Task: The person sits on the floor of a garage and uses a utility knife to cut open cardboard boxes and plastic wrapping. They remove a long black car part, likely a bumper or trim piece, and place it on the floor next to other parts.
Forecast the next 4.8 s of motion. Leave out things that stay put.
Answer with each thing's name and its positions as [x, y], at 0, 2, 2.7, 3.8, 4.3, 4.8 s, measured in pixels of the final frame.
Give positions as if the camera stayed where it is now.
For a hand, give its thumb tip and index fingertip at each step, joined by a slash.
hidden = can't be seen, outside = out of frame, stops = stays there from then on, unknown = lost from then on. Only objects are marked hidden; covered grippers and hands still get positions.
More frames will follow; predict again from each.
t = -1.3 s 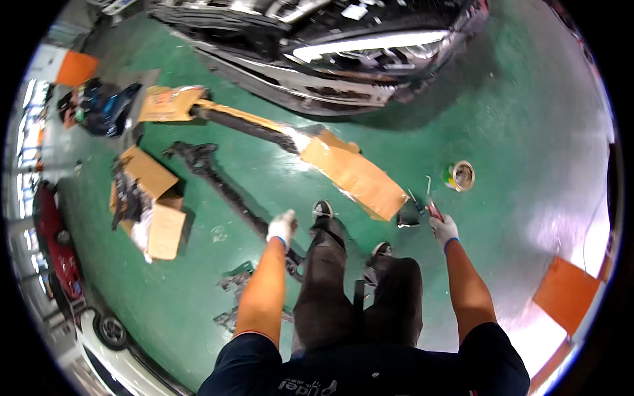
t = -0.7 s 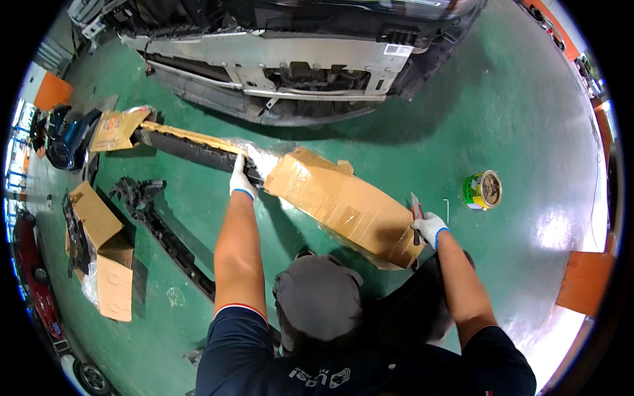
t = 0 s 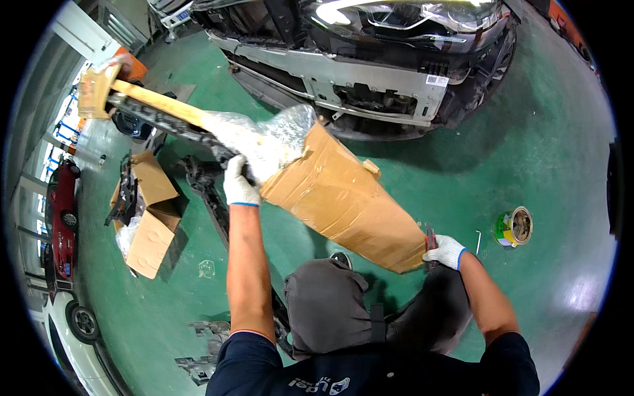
long black car part: [226, 154] [165, 183] [144, 195] [169, 212] [170, 215] [179, 212]
folded brown cardboard sheet: [342, 201] [351, 275] [339, 269] [369, 265] [344, 254] [354, 259]
red and black utility knife: [431, 245] [359, 262] [401, 222] hidden hidden hidden
clear plastic wrap: [263, 141] [253, 273] [228, 278] [276, 290] [301, 253] [306, 257]
left hand: [241, 156]/[242, 149] [54, 168]/[83, 113] [49, 173]/[60, 144] [57, 200]/[73, 149] [27, 199]/[48, 124] [38, 209]/[54, 124]
right hand: [423, 259]/[426, 250] [373, 272]/[373, 258] [410, 230]/[402, 221] [420, 218]/[421, 201] [330, 190]/[325, 185] [347, 216]/[337, 210]

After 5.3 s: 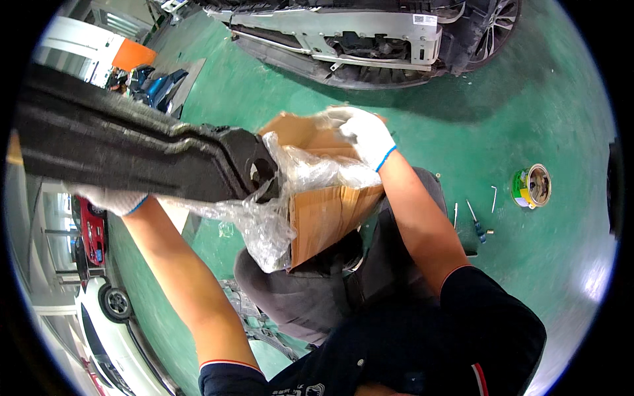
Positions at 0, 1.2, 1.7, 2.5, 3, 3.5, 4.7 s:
long black car part: [168, 158] [21, 179] [84, 186] [217, 195] [261, 173] [299, 173] [304, 167]
folded brown cardboard sheet: [327, 193] [344, 185] [530, 142] [586, 244] [571, 262] stops
clear plastic wrap: [282, 193] [199, 91] [272, 140] [394, 231] [413, 221] [422, 228] [421, 197]
right hand: [340, 118]/[330, 112] [460, 189]/[451, 183] [599, 193]/[604, 177] [566, 261]/[574, 249] [470, 258]/[481, 195] [455, 270]/[465, 223] [445, 210]/[452, 208]

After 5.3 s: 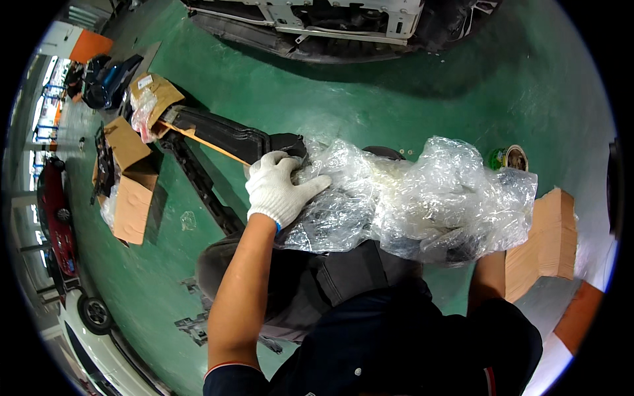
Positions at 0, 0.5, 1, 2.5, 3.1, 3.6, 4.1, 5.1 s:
red and black utility knife: hidden [328, 101] [329, 131] [375, 143] [377, 129] [373, 155] [445, 146] [488, 163]
left hand: [325, 181]/[292, 164] [320, 173]/[294, 166] [316, 170]/[295, 166] [309, 195]/[306, 194] [352, 207]/[335, 187] [370, 197]/[347, 179] [359, 202]/[356, 194] [353, 228]/[340, 221]
right hand: [494, 164]/[491, 160] [347, 106]/[330, 83] [338, 131]/[323, 121] [380, 144]/[364, 131] [400, 138]/[376, 109] [394, 165]/[376, 142] [460, 174]/[438, 144] [516, 183]/[491, 152]

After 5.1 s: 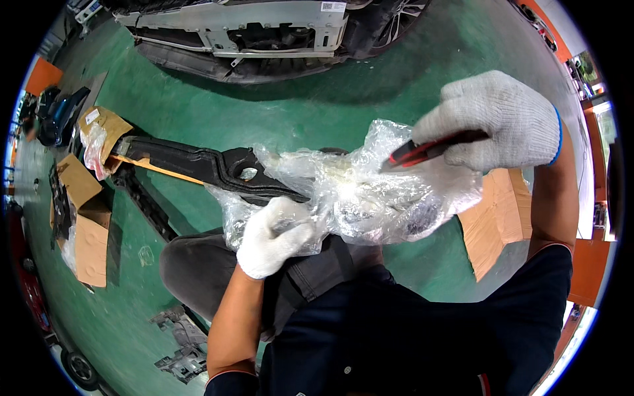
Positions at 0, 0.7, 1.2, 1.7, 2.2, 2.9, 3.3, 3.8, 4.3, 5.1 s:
long black car part: [223, 168] [225, 168] [223, 168] [230, 168] [230, 170] [234, 170] [230, 172] [237, 172] stops
red and black utility knife: [428, 148] [345, 186] [345, 190] [353, 197] [407, 170] [383, 196] [459, 130] [479, 150] [367, 146] [359, 158]
clear plastic wrap: [357, 193] [350, 206] [345, 209] [353, 215] [366, 201] [367, 204] [382, 195] [380, 191] [363, 198] [354, 200]
left hand: [316, 232]/[303, 229] [334, 219]/[327, 221] [337, 249]/[319, 242] [342, 257]/[320, 252] [350, 245]/[335, 238] [334, 225]/[336, 234] [350, 273]/[335, 269] [356, 281]/[348, 273] [393, 263]/[386, 239] [398, 266]/[394, 261]
right hand: [455, 157]/[427, 136] [372, 189]/[353, 177] [381, 189]/[353, 178] [391, 204]/[359, 192] [443, 178]/[420, 161] [419, 196]/[393, 187] [490, 150]/[474, 121] [502, 150]/[488, 135] [382, 204]/[377, 169] [383, 196]/[391, 177]

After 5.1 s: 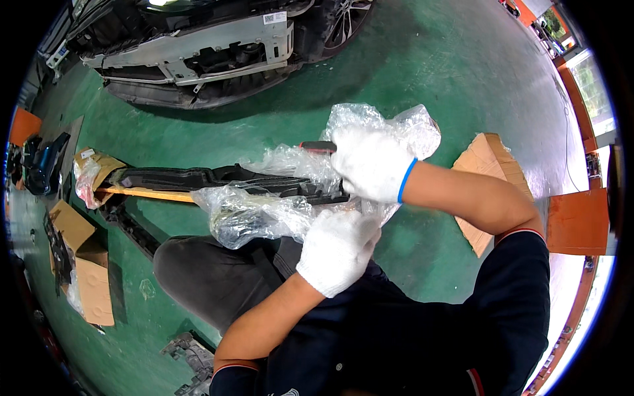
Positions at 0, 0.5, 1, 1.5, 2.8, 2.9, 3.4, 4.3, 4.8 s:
long black car part: [216, 179] [228, 171] [239, 170] [238, 171] [240, 175] [248, 177] [257, 176] stops
red and black utility knife: [320, 148] [309, 76] [347, 58] [419, 118] [427, 151] [476, 114] [502, 120] [441, 170] [484, 172]
clear plastic wrap: [322, 183] [346, 163] [350, 155] [345, 163] [341, 166] [362, 173] [372, 182] [380, 189] [377, 187]
left hand: [375, 233]/[370, 229] [363, 254]/[358, 252] [359, 230]/[362, 230] [375, 191]/[383, 194] [384, 235]/[380, 237] [394, 248]/[387, 250] [404, 279]/[405, 277] [376, 135]/[383, 127] [371, 121]/[372, 111]
right hand: [349, 176]/[352, 158] [332, 91]/[336, 82] [370, 87]/[362, 76] [433, 122]/[420, 88] [428, 84]/[418, 85] [482, 62]/[472, 57] [526, 91]/[519, 82] [422, 176]/[434, 152] [476, 153]/[482, 131]

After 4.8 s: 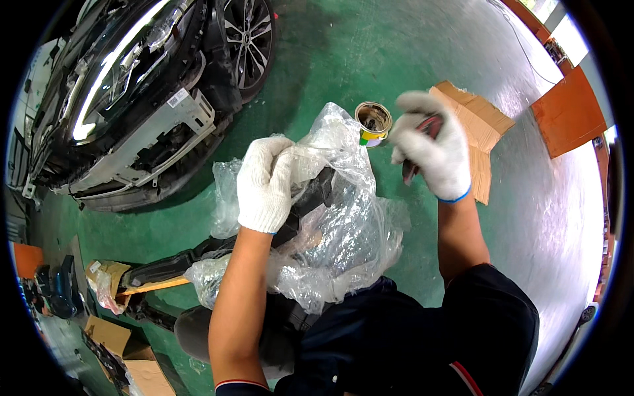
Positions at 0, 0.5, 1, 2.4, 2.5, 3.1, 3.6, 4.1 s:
red and black utility knife: [420, 147] [381, 72] [379, 112] [371, 143] [372, 143] [353, 144] [340, 149] [350, 149]
clear plastic wrap: [322, 213] [295, 190] [310, 225] [302, 196] [303, 195] [290, 177] [286, 180] [287, 183]
left hand: [288, 156]/[286, 146] [286, 218]/[283, 228] [240, 217]/[236, 230] [195, 139]/[179, 134] [204, 151]/[163, 133] [329, 203]/[303, 168] [333, 217]/[316, 172] [339, 227]/[310, 167]
right hand: [400, 134]/[400, 103] [387, 29]/[374, 26] [403, 42]/[372, 27] [354, 160]/[357, 144] [353, 160]/[357, 143] [342, 168]/[343, 123] [335, 166]/[336, 135] [342, 163]/[346, 140]

